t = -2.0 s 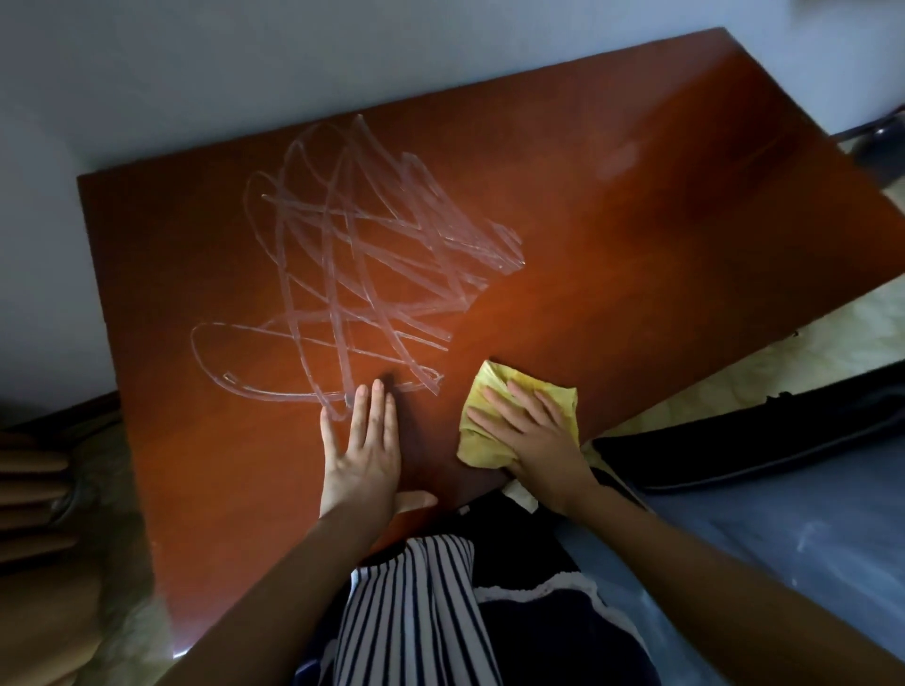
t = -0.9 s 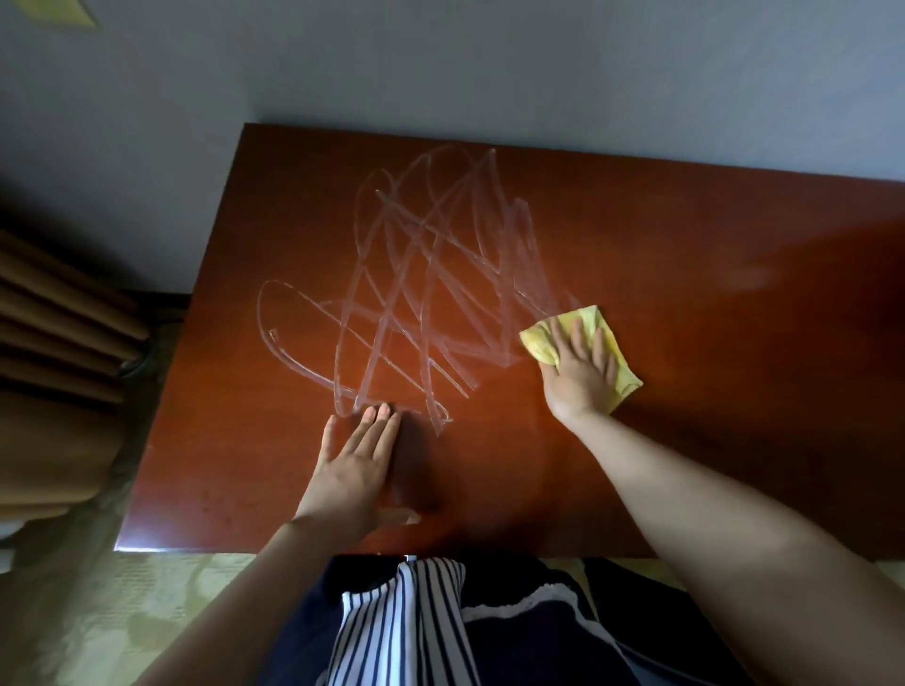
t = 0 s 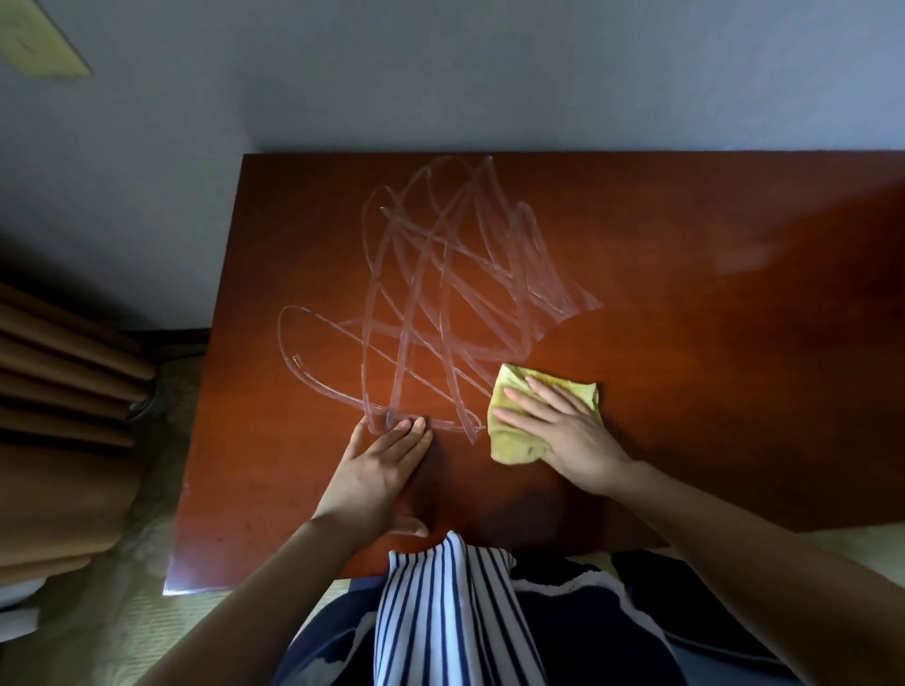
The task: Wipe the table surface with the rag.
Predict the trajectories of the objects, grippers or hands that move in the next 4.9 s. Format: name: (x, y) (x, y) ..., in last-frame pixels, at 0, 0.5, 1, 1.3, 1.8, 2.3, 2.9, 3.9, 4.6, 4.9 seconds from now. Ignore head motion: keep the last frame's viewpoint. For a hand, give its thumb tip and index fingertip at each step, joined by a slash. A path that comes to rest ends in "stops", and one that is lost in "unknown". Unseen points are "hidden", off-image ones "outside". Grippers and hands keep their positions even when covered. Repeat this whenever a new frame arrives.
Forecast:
yellow rag: (539, 413) (488, 407) (594, 418) (622, 329) (588, 328) (614, 380) (588, 279) (579, 301) (512, 305) (540, 352)
left hand: (434, 522)/(431, 415) (415, 510)/(415, 441) (489, 493)/(488, 386) (486, 489)/(490, 390) (501, 450)/(496, 387) (503, 438)/(506, 345) (497, 441)/(498, 350) stops
right hand: (535, 439)/(496, 401) (466, 447)/(440, 399) (607, 447)/(558, 413) (609, 355)/(593, 307) (551, 346)/(556, 298) (647, 411)/(588, 378) (553, 285)/(561, 251) (599, 329)/(558, 294) (498, 333)/(480, 294) (541, 381)/(507, 349)

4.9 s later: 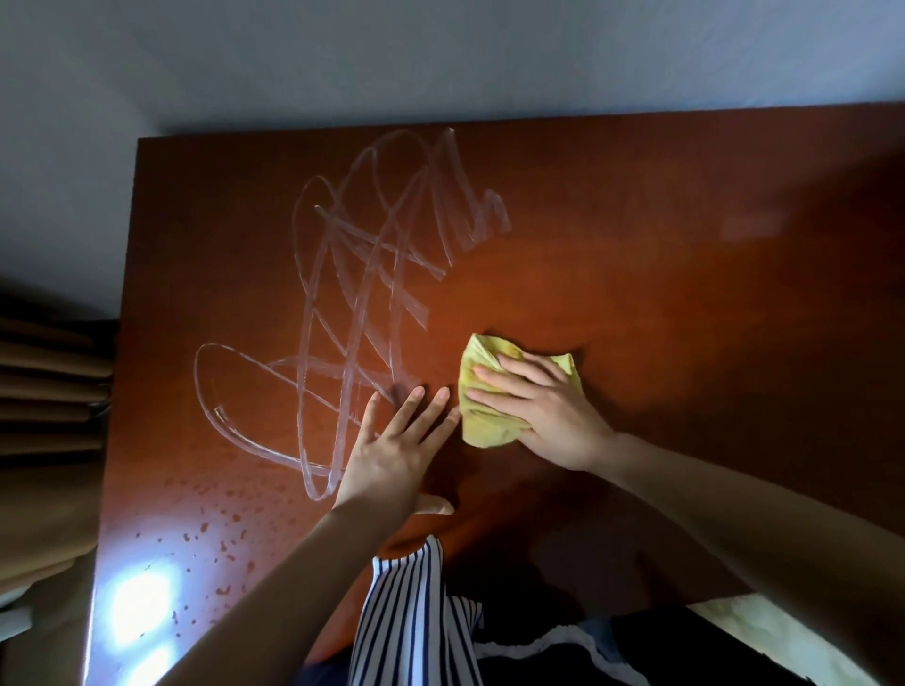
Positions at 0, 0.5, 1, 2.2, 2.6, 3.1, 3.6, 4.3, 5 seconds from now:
yellow rag: (509, 388) (564, 304) (534, 180) (535, 167) (491, 137) (492, 257) (539, 211) (419, 186) (540, 262)
left hand: (461, 499)/(456, 394) (476, 434)/(478, 333) (479, 422)/(469, 299) stops
right hand: (510, 419)/(469, 387) (586, 323)/(537, 295) (520, 189)/(512, 157) (542, 192)/(514, 155) (462, 156)/(458, 121) (495, 290)/(457, 258) (558, 232)/(514, 207) (408, 218)/(377, 187) (548, 296)/(517, 252)

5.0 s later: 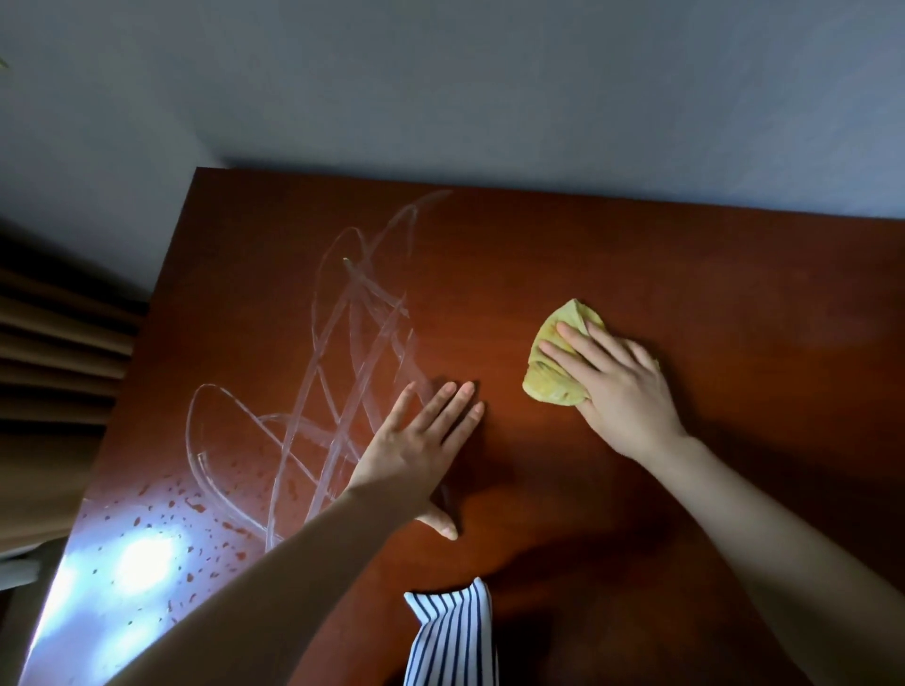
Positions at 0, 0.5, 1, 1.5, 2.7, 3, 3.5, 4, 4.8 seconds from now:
yellow rag: (571, 356) (597, 249) (527, 345) (623, 419) (556, 508) (439, 626) outside (387, 584) (309, 601)
left hand: (467, 531)/(481, 396) (466, 531)/(481, 394) (465, 531)/(482, 395) (464, 536)/(476, 395) (357, 599)/(396, 503) (231, 663)/(254, 546) (147, 654)/(150, 506) (162, 621)/(160, 462) (119, 638)/(169, 482)
right hand: (574, 394)/(546, 342) (536, 263)/(570, 223) (487, 371)/(487, 329) (604, 453)/(592, 410) (517, 509)/(537, 465) (398, 615)/(428, 566) outside/(240, 678) (357, 599)/(390, 545) (281, 576)/(316, 537)

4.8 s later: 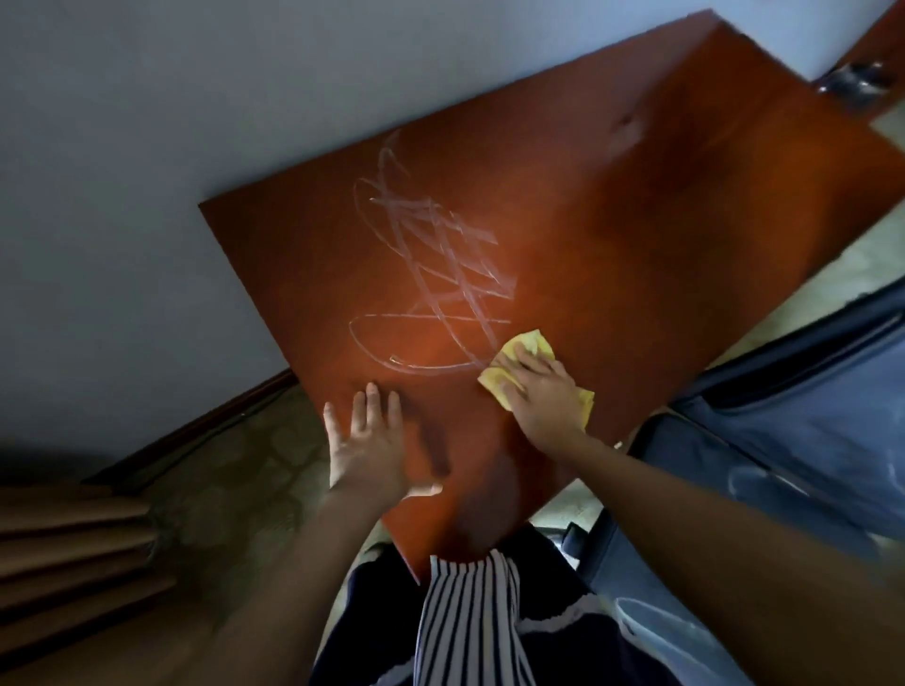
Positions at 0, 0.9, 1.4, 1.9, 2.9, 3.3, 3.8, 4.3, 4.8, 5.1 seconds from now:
yellow rag: (530, 376) (579, 455) (591, 430) (509, 505) (554, 354) (495, 405) (493, 463) (550, 334) (447, 342) (465, 410)
left hand: (446, 483)/(387, 384) (399, 539)/(391, 418) (398, 530)/(391, 416) (399, 531)/(392, 416) (421, 478)/(390, 412) (420, 450)/(391, 405) (426, 462)/(373, 383) (443, 472)/(370, 386) stops
right hand: (504, 378)/(501, 351) (557, 465)/(557, 430) (558, 429)/(562, 402) (483, 552)/(465, 519) (539, 357)/(535, 335) (458, 423)/(457, 396) (472, 495)/(453, 459) (536, 346)/(527, 322) (425, 371)/(408, 343) (453, 453)/(428, 442)

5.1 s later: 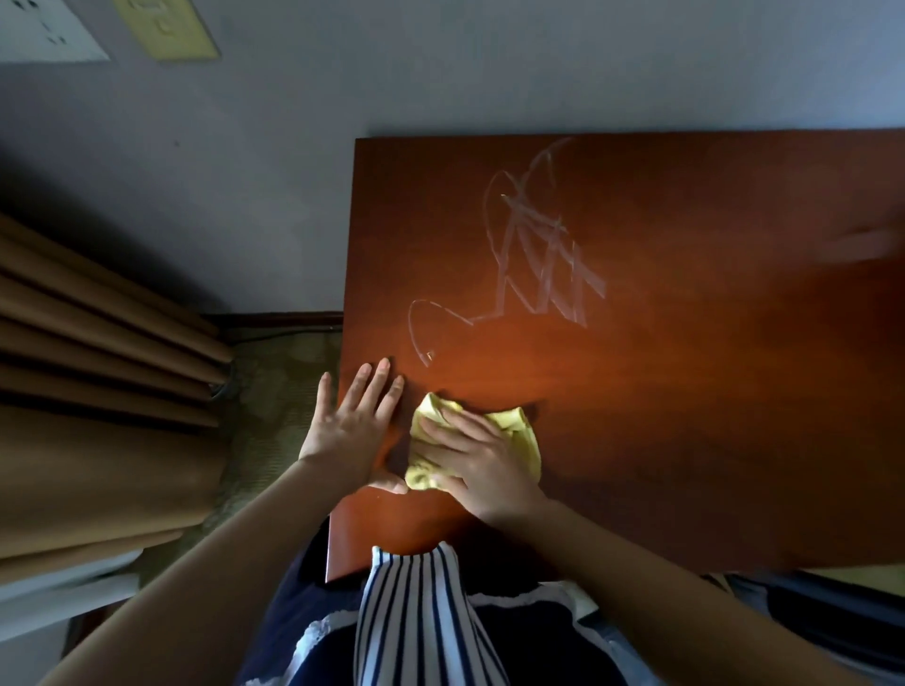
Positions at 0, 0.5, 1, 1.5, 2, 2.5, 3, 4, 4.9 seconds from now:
yellow rag: (467, 443) (586, 404) (531, 312) (455, 397) (461, 378) (436, 305) (439, 452) (387, 376) (526, 529)
left hand: (412, 487)/(397, 367) (414, 489)/(398, 369) (418, 486)/(398, 366) (408, 479)/(395, 379) (366, 475)/(350, 378) (357, 472)/(346, 367) (354, 485)/(349, 378) (283, 478)/(284, 418) (414, 458)/(392, 402)
right hand: (430, 476)/(415, 451) (574, 427)/(554, 392) (494, 314)/(495, 282) (429, 428)/(404, 391) (465, 393)/(426, 372) (416, 325)/(393, 289) (426, 481)/(383, 464) (361, 402)/(338, 362) (517, 559)/(471, 533)

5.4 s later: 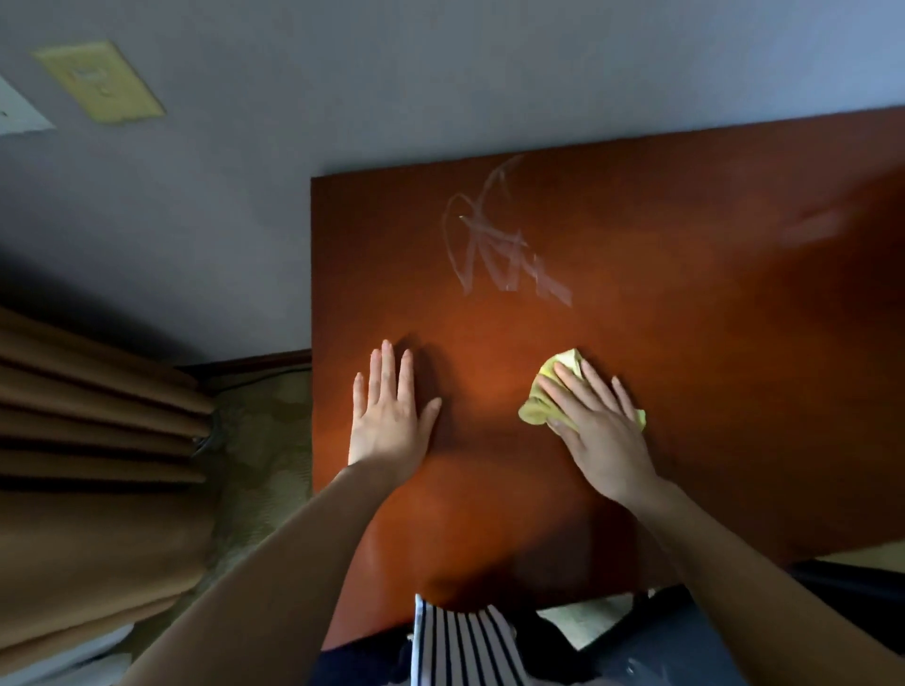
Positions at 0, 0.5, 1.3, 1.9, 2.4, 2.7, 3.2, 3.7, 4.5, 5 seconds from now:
yellow rag: (571, 393) (578, 294) (496, 313) (554, 225) (456, 201) (466, 265) (537, 187) (485, 183) (593, 238) (538, 174)
left hand: (434, 392)/(401, 345) (446, 298)/(417, 265) (438, 293)/(416, 257) (434, 292)/(416, 259) (432, 292)/(415, 260) (431, 291)/(414, 259) (432, 293)/(414, 260) (433, 292)/(413, 260) (436, 293)/(415, 260) (435, 298)/(416, 269)
right hand: (554, 418)/(541, 375) (557, 310)/(557, 275) (475, 332)/(465, 307) (538, 239)/(535, 211) (432, 217)/(423, 189) (457, 282)/(437, 266) (534, 201)/(521, 174) (460, 203)/(454, 173) (582, 258)/(571, 224) (516, 181)/(515, 154)

